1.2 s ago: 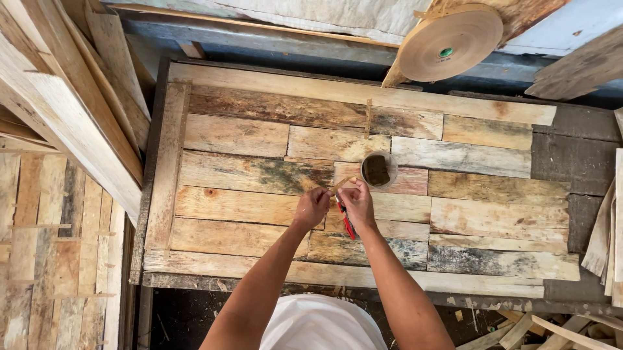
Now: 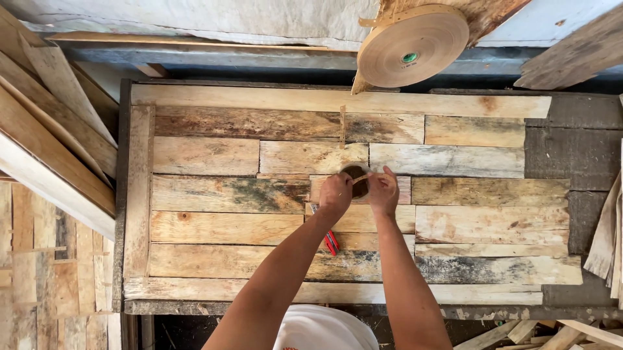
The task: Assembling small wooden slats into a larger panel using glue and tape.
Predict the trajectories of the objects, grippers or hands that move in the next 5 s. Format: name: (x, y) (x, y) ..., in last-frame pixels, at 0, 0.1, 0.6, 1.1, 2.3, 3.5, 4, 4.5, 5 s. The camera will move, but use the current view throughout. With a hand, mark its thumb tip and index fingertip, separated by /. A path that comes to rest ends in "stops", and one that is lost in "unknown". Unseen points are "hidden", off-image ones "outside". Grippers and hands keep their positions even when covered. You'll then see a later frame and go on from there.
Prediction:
strip of brown paper tape: (358, 179) (359, 177) (364, 183) (354, 182) (327, 196) (294, 185) (271, 185) (267, 176) (266, 175)
left hand: (352, 181)/(350, 182) (353, 178)/(348, 174) (348, 182)/(346, 174) (344, 186)/(342, 179) (301, 213)/(304, 206) (281, 218)/(281, 219) (267, 213)/(268, 217) (265, 207)/(268, 211) (265, 204)/(268, 209)
right hand: (369, 173)/(379, 169) (364, 174)/(378, 168) (353, 177)/(370, 177) (356, 178)/(370, 178) (367, 170)/(371, 171) (306, 154)/(310, 153) (274, 148)/(277, 147) (268, 142)/(270, 144) (266, 140)/(270, 142)

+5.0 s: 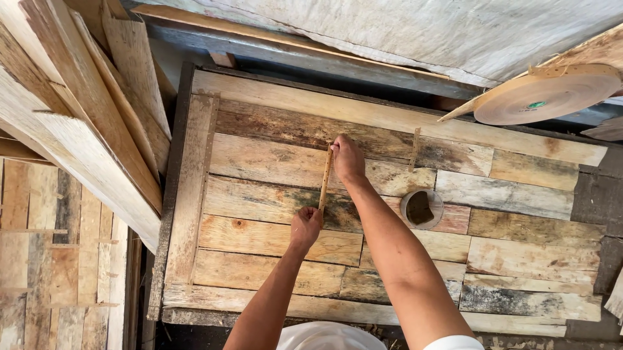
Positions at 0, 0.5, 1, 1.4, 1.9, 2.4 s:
left hand: (318, 211)/(319, 216) (319, 211)/(319, 216) (314, 208)/(309, 218) (309, 183)/(312, 159) (317, 170)/(314, 147) (316, 168)/(317, 147)

